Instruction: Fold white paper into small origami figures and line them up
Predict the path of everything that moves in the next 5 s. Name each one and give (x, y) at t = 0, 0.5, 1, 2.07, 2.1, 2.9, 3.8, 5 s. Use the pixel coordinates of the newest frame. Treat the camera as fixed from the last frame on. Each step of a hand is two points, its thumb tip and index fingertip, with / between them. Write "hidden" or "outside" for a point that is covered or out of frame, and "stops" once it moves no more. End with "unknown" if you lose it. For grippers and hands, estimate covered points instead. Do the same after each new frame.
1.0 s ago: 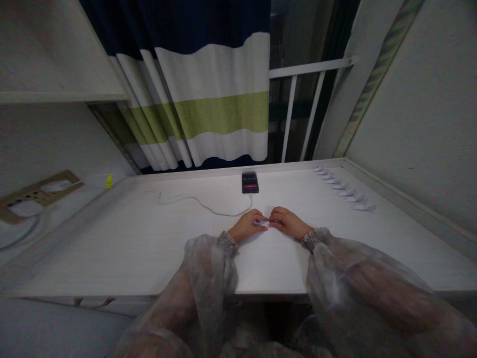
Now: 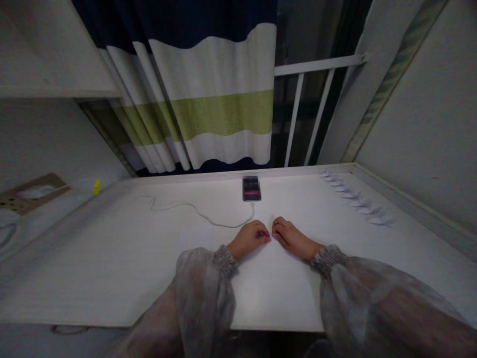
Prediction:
left hand: (270, 240)/(270, 239) (267, 236)/(269, 238) (268, 234)/(270, 236) (265, 236)/(268, 226) (265, 236)/(268, 225) (268, 237)/(264, 226) (264, 238)/(265, 233) (271, 238)/(270, 230)
right hand: (272, 234)/(272, 238) (277, 234)/(277, 238) (276, 231)/(274, 234) (278, 233)/(274, 231) (279, 234)/(275, 231) (266, 236)/(271, 232) (284, 237)/(276, 232) (281, 233)/(276, 228)

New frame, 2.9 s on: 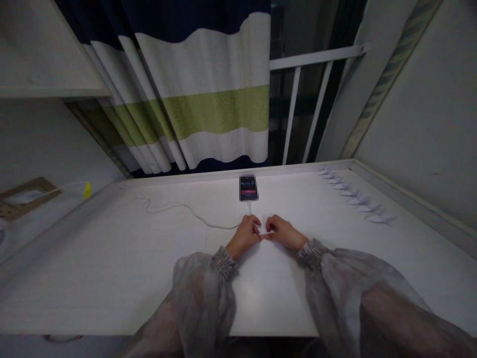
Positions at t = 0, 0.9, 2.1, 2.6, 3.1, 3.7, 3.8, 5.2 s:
white folded origami paper: (263, 233) (267, 236) (270, 234) (263, 218) (263, 226) (266, 236) stops
left hand: (265, 238)/(261, 227) (260, 239)/(262, 234) (267, 239)/(267, 231) (266, 223)/(260, 219) (266, 227)/(261, 219) (264, 236)/(265, 236) (265, 235)/(266, 231) (263, 239)/(264, 239)
right hand: (263, 237)/(268, 232) (281, 238)/(273, 233) (278, 235)/(273, 229) (268, 226)/(272, 226) (273, 228)/(269, 229) (272, 240)/(268, 243) (272, 240)/(268, 243) (270, 234)/(269, 238)

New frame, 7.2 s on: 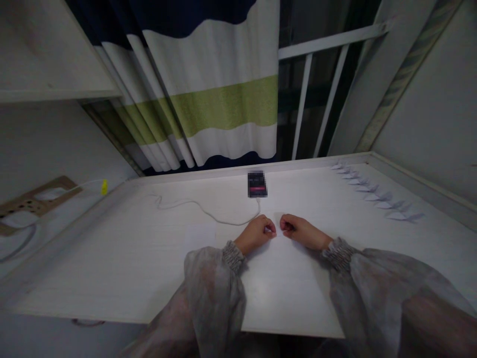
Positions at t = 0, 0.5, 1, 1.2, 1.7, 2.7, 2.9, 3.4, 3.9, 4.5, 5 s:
right hand: (286, 234)/(283, 231) (277, 232)/(282, 228) (284, 235)/(281, 230) (289, 235)/(282, 229) (287, 233)/(283, 232) (282, 238)/(274, 236) (285, 236)/(282, 229) (278, 237)/(276, 231) (277, 235)/(274, 236) (278, 232)/(276, 237) (277, 228)/(276, 235)

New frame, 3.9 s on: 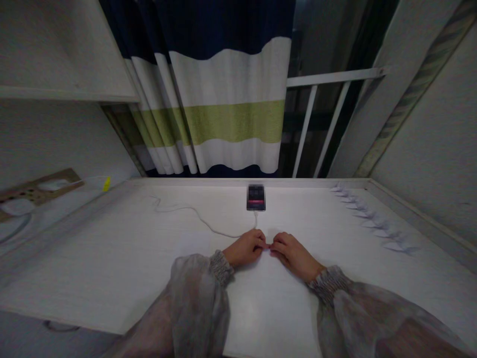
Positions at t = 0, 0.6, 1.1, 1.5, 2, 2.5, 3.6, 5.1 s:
left hand: (261, 249)/(270, 253) (267, 255)/(269, 252) (271, 252)/(268, 254) (269, 249)/(270, 250) (268, 247)/(267, 248) (269, 248)/(267, 247) (268, 249)/(266, 246) (272, 252)/(271, 240)
right hand: (271, 252)/(268, 252) (272, 249)/(270, 254) (272, 245)/(271, 252) (276, 246)/(273, 250) (275, 244)/(273, 248) (275, 244)/(272, 247) (285, 249)/(276, 240) (278, 249)/(274, 244)

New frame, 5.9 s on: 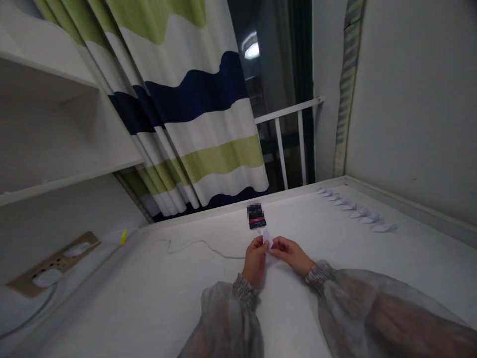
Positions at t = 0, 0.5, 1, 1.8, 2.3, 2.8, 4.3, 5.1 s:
white folded origami paper: (268, 239) (268, 241) (270, 247) (278, 262) stops
left hand: (269, 242)/(268, 238) (272, 244)/(270, 246) (273, 253)/(269, 246) (275, 258)/(277, 259) (275, 260)/(279, 261) (275, 264)/(278, 263) (276, 266)/(275, 264) (276, 266)/(274, 265)
right hand: (269, 251)/(272, 250) (274, 244)/(275, 247) (281, 251)/(276, 255) (280, 265)/(276, 266) (279, 263)/(278, 267) (278, 260)/(279, 265) (282, 260)/(279, 262) (285, 259)/(280, 259)

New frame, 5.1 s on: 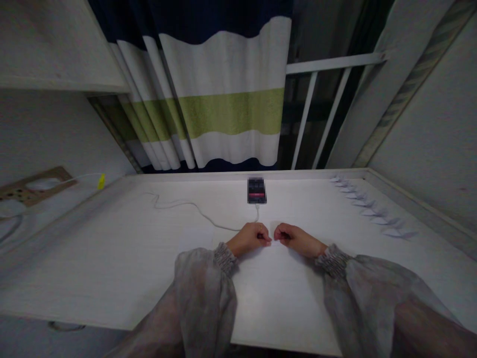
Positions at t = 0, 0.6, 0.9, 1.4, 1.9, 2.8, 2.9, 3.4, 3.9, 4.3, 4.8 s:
white folded origami paper: (273, 240) (273, 240) (271, 241) (274, 240) (275, 243) (279, 273) (279, 273) (274, 272) (280, 217) (270, 221) (271, 221)
left hand: (270, 246)/(268, 244) (270, 245)/(269, 243) (266, 247)/(267, 241) (270, 249)/(275, 235) (282, 237)/(277, 240) (269, 223)/(264, 221) (269, 225)/(264, 222) (269, 227)/(265, 224) (272, 222)/(265, 216) (276, 224)/(273, 223) (274, 223)/(265, 222)
right hand: (282, 241)/(276, 240) (275, 245)/(275, 238) (283, 243)/(278, 238) (276, 246)/(277, 240) (282, 235)/(279, 230) (287, 225)/(281, 222) (285, 227)/(279, 226) (281, 276)/(273, 271) (288, 219)/(282, 219) (280, 229)/(269, 221) (278, 227)/(279, 226)

